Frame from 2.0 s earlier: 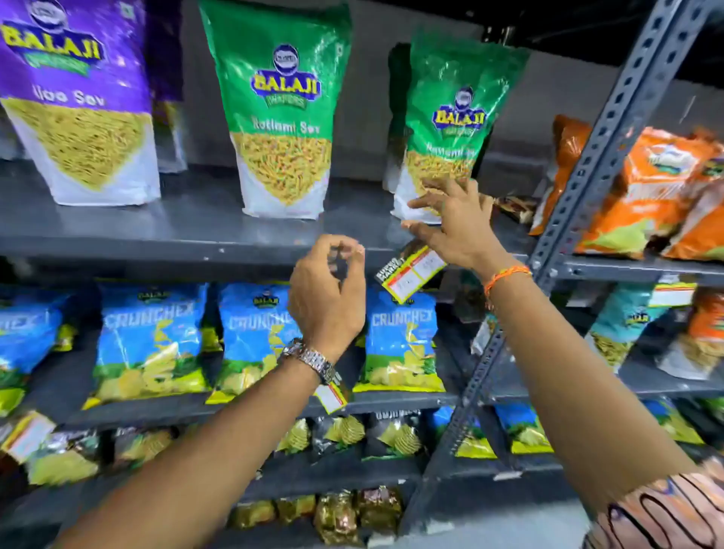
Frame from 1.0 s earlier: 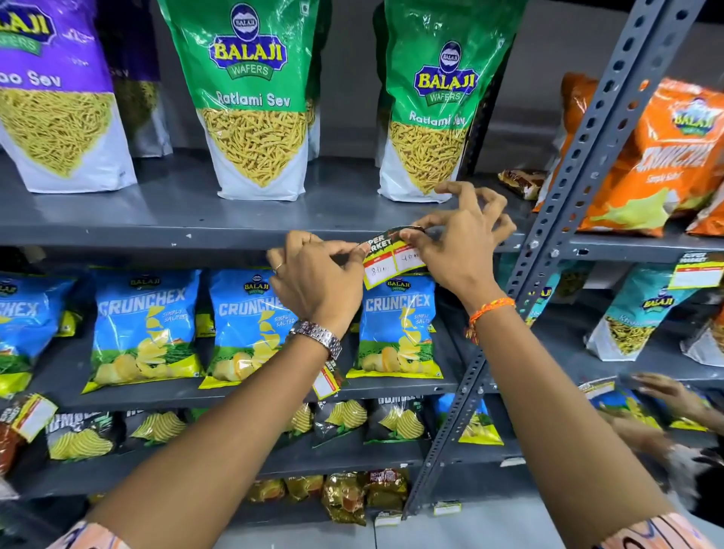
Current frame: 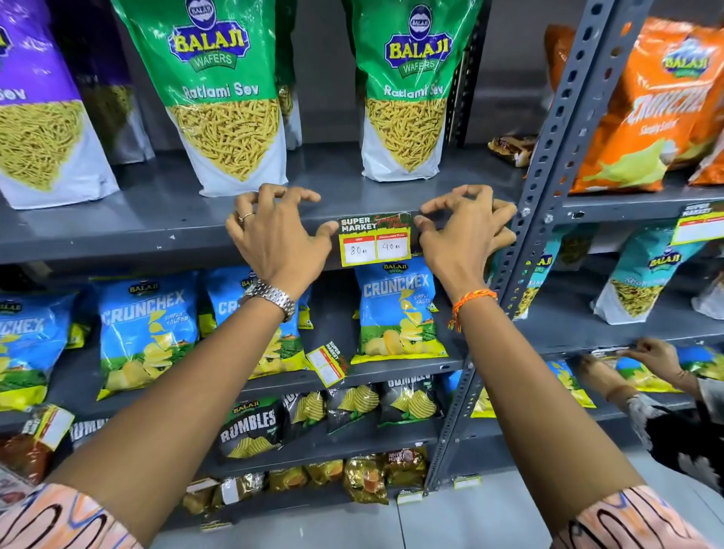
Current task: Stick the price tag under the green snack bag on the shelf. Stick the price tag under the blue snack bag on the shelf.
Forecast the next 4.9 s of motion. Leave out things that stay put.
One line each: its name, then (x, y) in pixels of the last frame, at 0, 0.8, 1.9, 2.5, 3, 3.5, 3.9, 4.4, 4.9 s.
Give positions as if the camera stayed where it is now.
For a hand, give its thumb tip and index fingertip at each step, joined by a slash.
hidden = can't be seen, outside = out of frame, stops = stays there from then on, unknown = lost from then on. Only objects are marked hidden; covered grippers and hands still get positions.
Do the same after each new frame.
yellow supermarket price tag: (328, 364) (328, 364) (335, 369) (357, 375) (347, 397) stops
left hand: (333, 220)/(312, 200) (270, 303)/(277, 287) (327, 344)/(330, 343) (340, 355)/(330, 352) (334, 386)/(320, 382) (326, 382)/(317, 380) (292, 395)/(291, 379) (279, 424)/(273, 386) (149, 435)/(129, 412)
right hand: (415, 216)/(424, 212) (402, 306)/(403, 314) (346, 370)/(357, 371) (364, 356)/(385, 352) (352, 384)/(362, 383) (350, 382)/(362, 381) (380, 380)/(382, 374) (351, 373)/(360, 372) (271, 359)/(276, 363)

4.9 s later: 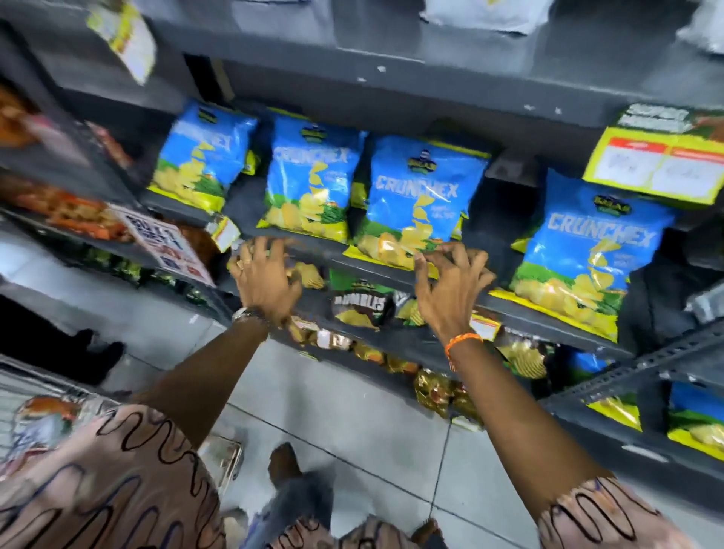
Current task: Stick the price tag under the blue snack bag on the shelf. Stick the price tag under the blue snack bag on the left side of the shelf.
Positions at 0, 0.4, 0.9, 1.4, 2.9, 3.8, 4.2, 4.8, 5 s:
yellow supermarket price tag: (224, 233) (224, 233) (222, 236) (213, 238) stops
left hand: (293, 277)/(282, 250) (187, 237)/(185, 241) (207, 233)/(212, 236) (199, 227)/(185, 228) (199, 220)/(193, 210) (190, 223)/(194, 211) (203, 219)/(194, 212) (208, 227)/(194, 215) (210, 227)/(193, 215)
right hand: (420, 257)/(421, 263) (238, 223)/(260, 206) (215, 223)/(222, 218) (220, 227)/(225, 225) (244, 239)/(252, 233) (222, 230)/(240, 221) (213, 239)/(240, 222) (223, 232)/(228, 219) (221, 230)/(228, 219)

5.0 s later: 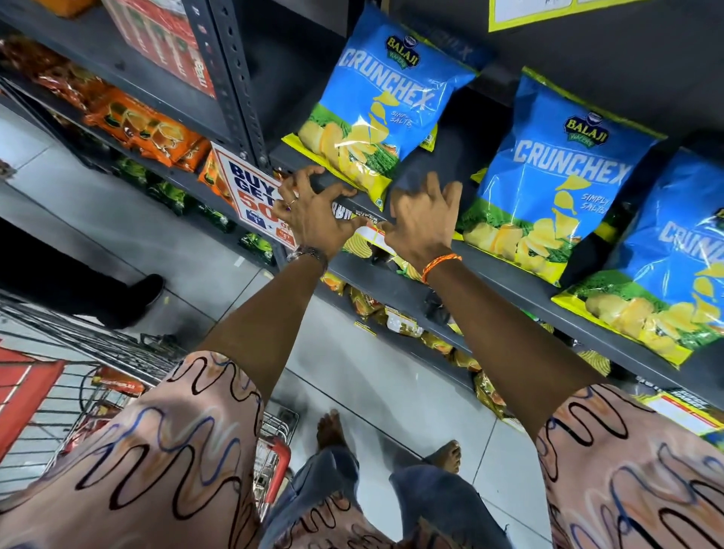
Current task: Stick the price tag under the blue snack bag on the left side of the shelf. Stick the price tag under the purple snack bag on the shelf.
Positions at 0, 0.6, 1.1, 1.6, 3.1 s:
yellow supermarket price tag: (554, 8) (554, 8) outside outside outside
left hand: (370, 220)/(345, 195) (343, 167)/(331, 161) outside outside outside
right hand: (390, 230)/(405, 219) (451, 178)/(472, 192) outside outside outside

